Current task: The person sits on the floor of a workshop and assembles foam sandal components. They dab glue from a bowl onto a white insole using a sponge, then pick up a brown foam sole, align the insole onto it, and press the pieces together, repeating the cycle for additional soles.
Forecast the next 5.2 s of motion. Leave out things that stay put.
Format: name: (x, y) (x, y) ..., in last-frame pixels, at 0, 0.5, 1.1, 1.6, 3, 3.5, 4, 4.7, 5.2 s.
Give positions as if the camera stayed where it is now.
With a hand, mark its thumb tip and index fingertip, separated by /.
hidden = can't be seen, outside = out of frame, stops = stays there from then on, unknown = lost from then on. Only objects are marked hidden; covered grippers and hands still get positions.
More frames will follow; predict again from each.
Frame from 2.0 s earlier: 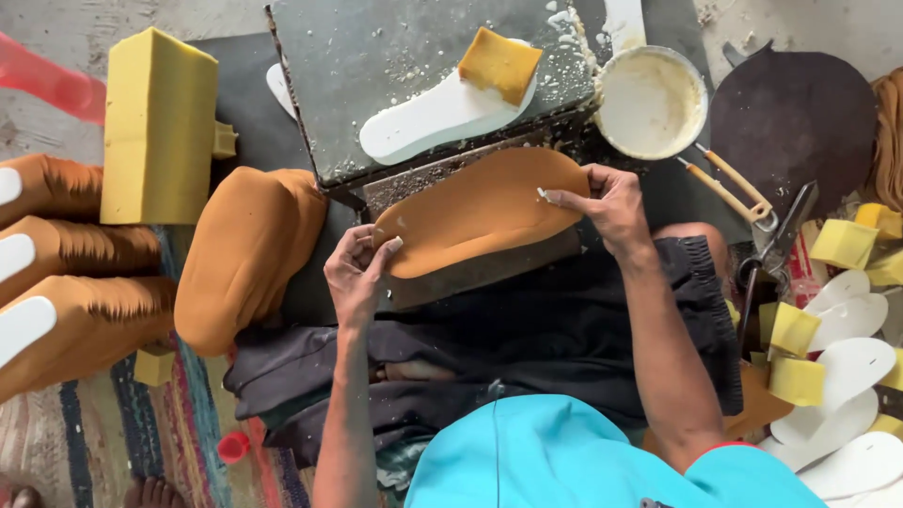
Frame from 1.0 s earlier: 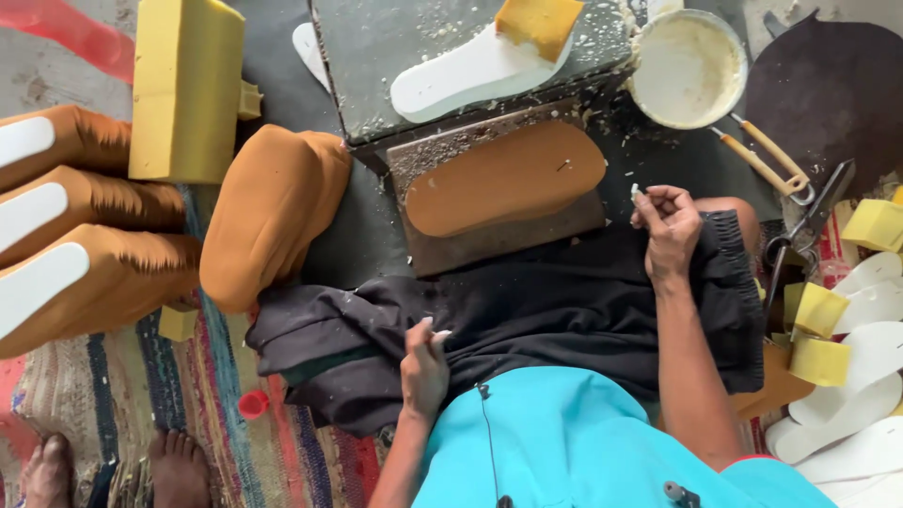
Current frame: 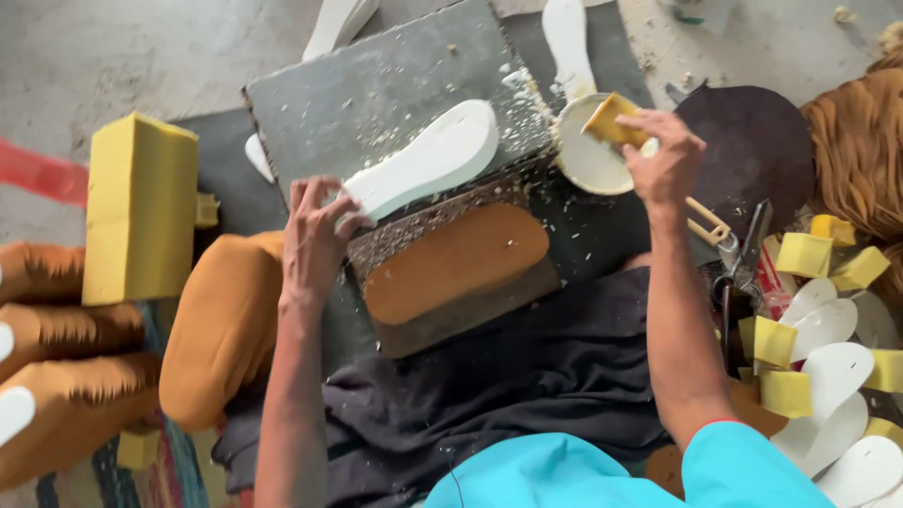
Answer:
yellow glue sponge: (615, 121) (548, 117) (376, 159) (423, 145) (446, 153) stops
white insole: (420, 161) (420, 161) (420, 161) (420, 161) (370, 298) (456, 260) (445, 258) (451, 250) (446, 274)
left hand: (363, 221)/(358, 204) (367, 216)/(362, 197) (380, 235)/(364, 219) (467, 108)/(513, 41) (274, 356)/(260, 345) (381, 298)/(349, 275) (384, 287)/(356, 272) (396, 280)/(387, 249) (163, 380)/(155, 388)
right hand: (621, 140)/(623, 116) (544, 141)/(560, 106) (400, 187)/(381, 162) (407, 164)/(417, 137) (454, 216)/(448, 183) (526, 239)/(535, 221) (512, 239)/(521, 227) (514, 273)/(471, 242) (464, 424)/(460, 422)

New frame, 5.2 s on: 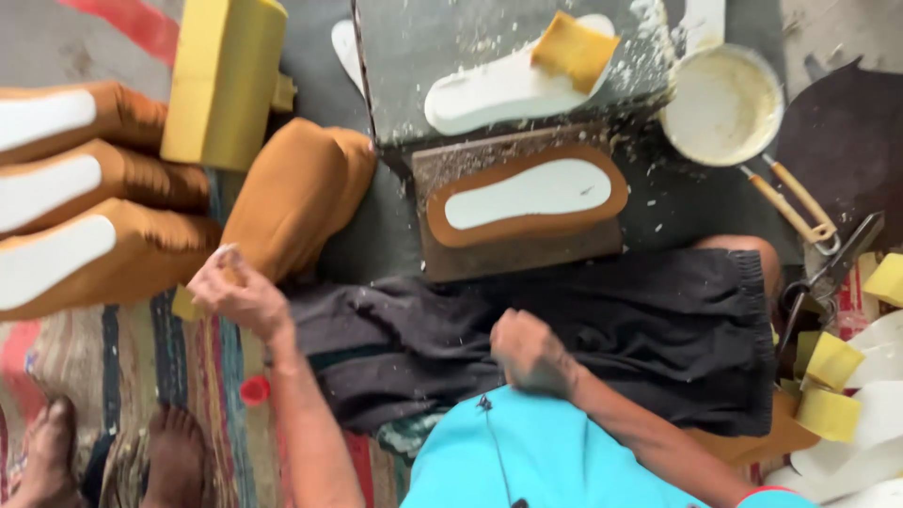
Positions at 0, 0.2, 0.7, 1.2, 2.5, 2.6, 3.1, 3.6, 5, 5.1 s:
yellow glue sponge: (574, 52) (574, 52) (574, 52) (574, 52) (574, 52) (574, 52) (762, 99) (718, 110) (538, 65) (533, 60)
brown foam sole: hidden hidden hidden (450, 286) (525, 206) stops
left hand: (235, 249)/(226, 255) (241, 272)/(227, 282) (229, 262)/(215, 272) (374, 323)/(339, 315) (421, 161)/(412, 143) (457, 149)/(446, 108) (457, 135)/(450, 104) (446, 119)/(450, 116) (555, 41)/outside (560, 56)/outside
right hand: (510, 358)/(507, 355) (517, 384)/(517, 380) (557, 340)/(559, 333) (508, 279)/(513, 215) (611, 127)/(633, 131) (574, 96)/(599, 53) (773, 125)/(758, 106) (719, 122)/(731, 110) (527, 105)/(533, 67) (502, 101)/(510, 73)

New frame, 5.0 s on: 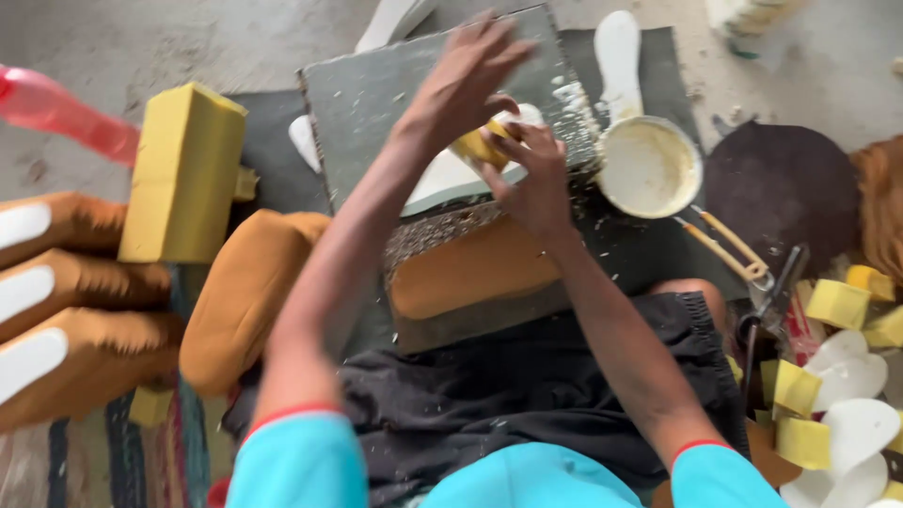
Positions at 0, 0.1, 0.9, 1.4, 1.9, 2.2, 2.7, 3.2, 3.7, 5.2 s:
yellow glue sponge: (483, 144) (479, 138) (585, 136) (516, 132) (525, 150) stops
white insole: (451, 172) (451, 172) (451, 172) (396, 220) (470, 259) (496, 245) (496, 246) (503, 249) (495, 252) (495, 252)
left hand: (505, 105)/(530, 48) (513, 115)/(570, 58) (402, 201)/(408, 177) (289, 271)/(289, 265) (388, 305)/(379, 300) (416, 274)/(383, 251) (427, 269)/(399, 254) (435, 270)/(409, 254) (450, 292)/(420, 269) (367, 307)/(394, 281)
right hand: (484, 166)/(486, 132) (461, 163)/(465, 138) (575, 160)/(580, 142) (507, 184)/(510, 138) (550, 249)/(557, 233) (572, 233)/(586, 211) (568, 248)/(562, 246) (563, 279)/(516, 244) (574, 277)/(546, 250) (476, 308)/(517, 223)

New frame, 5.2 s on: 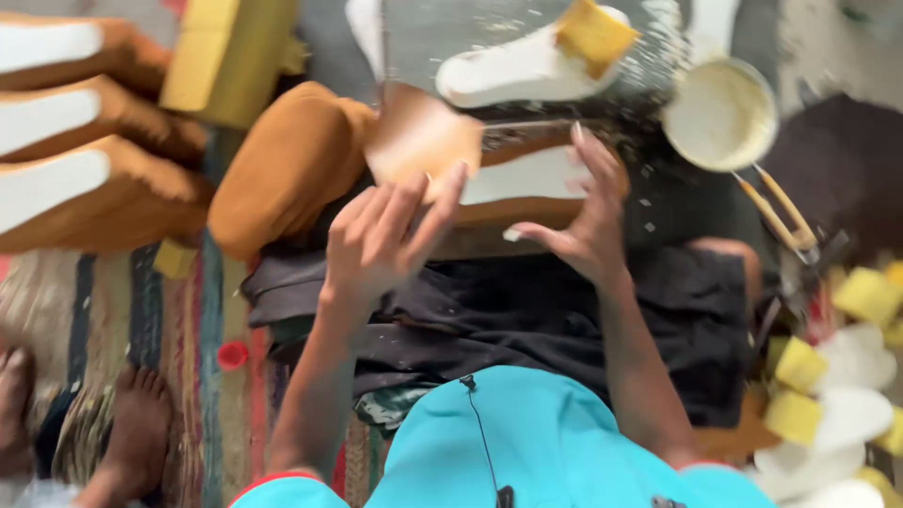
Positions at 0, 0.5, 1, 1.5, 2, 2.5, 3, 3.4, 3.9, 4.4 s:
yellow glue sponge: (594, 37) (594, 37) (594, 37) (594, 37) (657, 28) (748, 106) (647, 30) (663, 1) (609, 33) (571, 98)
brown foam sole: (420, 141) (545, 240) (559, 168) stops
left hand: (412, 194)/(447, 167) (431, 253)/(426, 216) (451, 191)/(446, 167) (432, 178)/(421, 158) (470, 110)/(467, 86) (472, 108)/(468, 86) (460, 112)/(478, 88) (468, 118)/(472, 95) (616, 0)/outside (494, 48)/(513, 7)
right hand: (514, 225)/(577, 138) (595, 254)/(611, 214) (616, 181)/(624, 162) (682, 213)/(666, 217) (633, 63)/(653, 23) (727, 127)/(745, 107) (609, 83)/(621, 68) (607, 66)/(600, 36) (598, 68)/(618, 29) (534, 143)/(537, 97)

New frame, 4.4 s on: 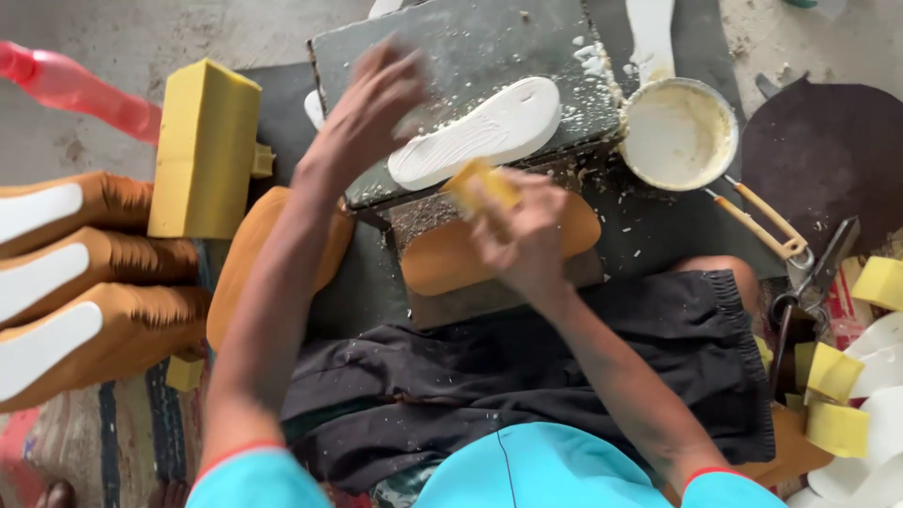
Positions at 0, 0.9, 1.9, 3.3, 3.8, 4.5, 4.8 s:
yellow glue sponge: (480, 189) (556, 81) (526, 138) stops
white insole: (476, 137) (476, 137) (447, 297) (489, 258) (491, 255) (497, 264) (497, 264)
left hand: (420, 136)/(427, 100) (388, 198)/(392, 180) (359, 336)/(341, 313) (423, 281)/(400, 259) (441, 288)/(470, 254) (250, 257)/(232, 255) (313, 276)/(303, 269)
right hand: (467, 223)/(457, 185) (532, 104)/(527, 72) (527, 273)/(538, 243) (519, 276)/(515, 244) (530, 277)/(517, 245) (543, 296)/(547, 290) (484, 357)/(501, 315)

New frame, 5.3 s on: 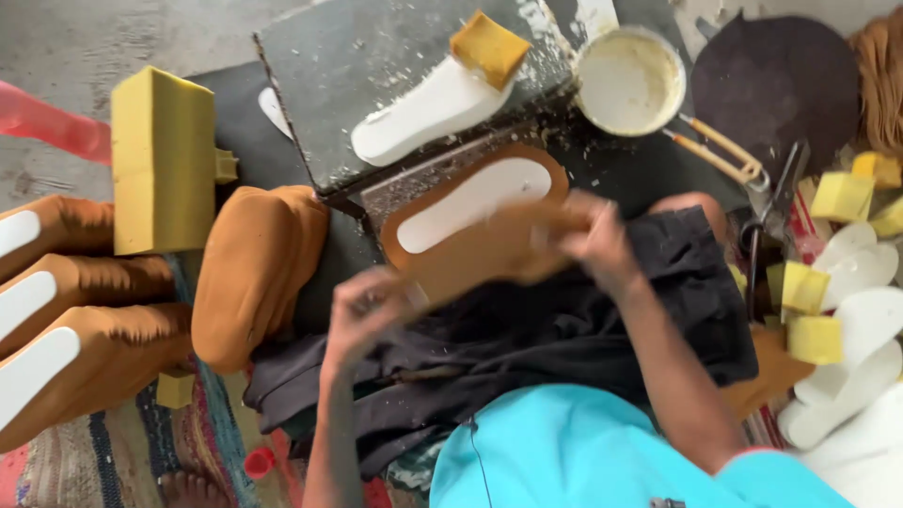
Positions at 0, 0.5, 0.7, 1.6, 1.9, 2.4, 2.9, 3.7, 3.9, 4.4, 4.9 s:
yellow glue sponge: (490, 48) (490, 48) (490, 48) (627, 75) (640, 48) (529, 36) (487, 42) (406, 141) (539, 91) (489, 71) (488, 77)
brown foam sole: (487, 254) (468, 206) (471, 204) (473, 195) stops
white insole: (429, 110) (429, 110) (429, 110) (429, 110) (429, 110) (429, 110) (429, 110) (429, 110) (429, 110) (378, 167) (475, 207)
left hand: (402, 298)/(399, 272) (383, 243)/(374, 229) (388, 237)/(379, 231) (393, 176)/(383, 146) (383, 179)/(385, 156) (386, 184)/(386, 154) (398, 95)/(395, 90) (370, 183)/(374, 150) (369, 174)/(368, 161) (287, 222)/(280, 207) (393, 260)/(367, 245)
right hand: (539, 234)/(541, 215) (521, 186)/(528, 176) (521, 181)/(544, 164) (622, 98)/(643, 79) (622, 90)/(635, 63) (533, 62)/(527, 38) (505, 78)/(494, 45) (435, 166)/(410, 133) (534, 114)/(535, 88) (484, 129)/(478, 74) (556, 187)/(569, 179)

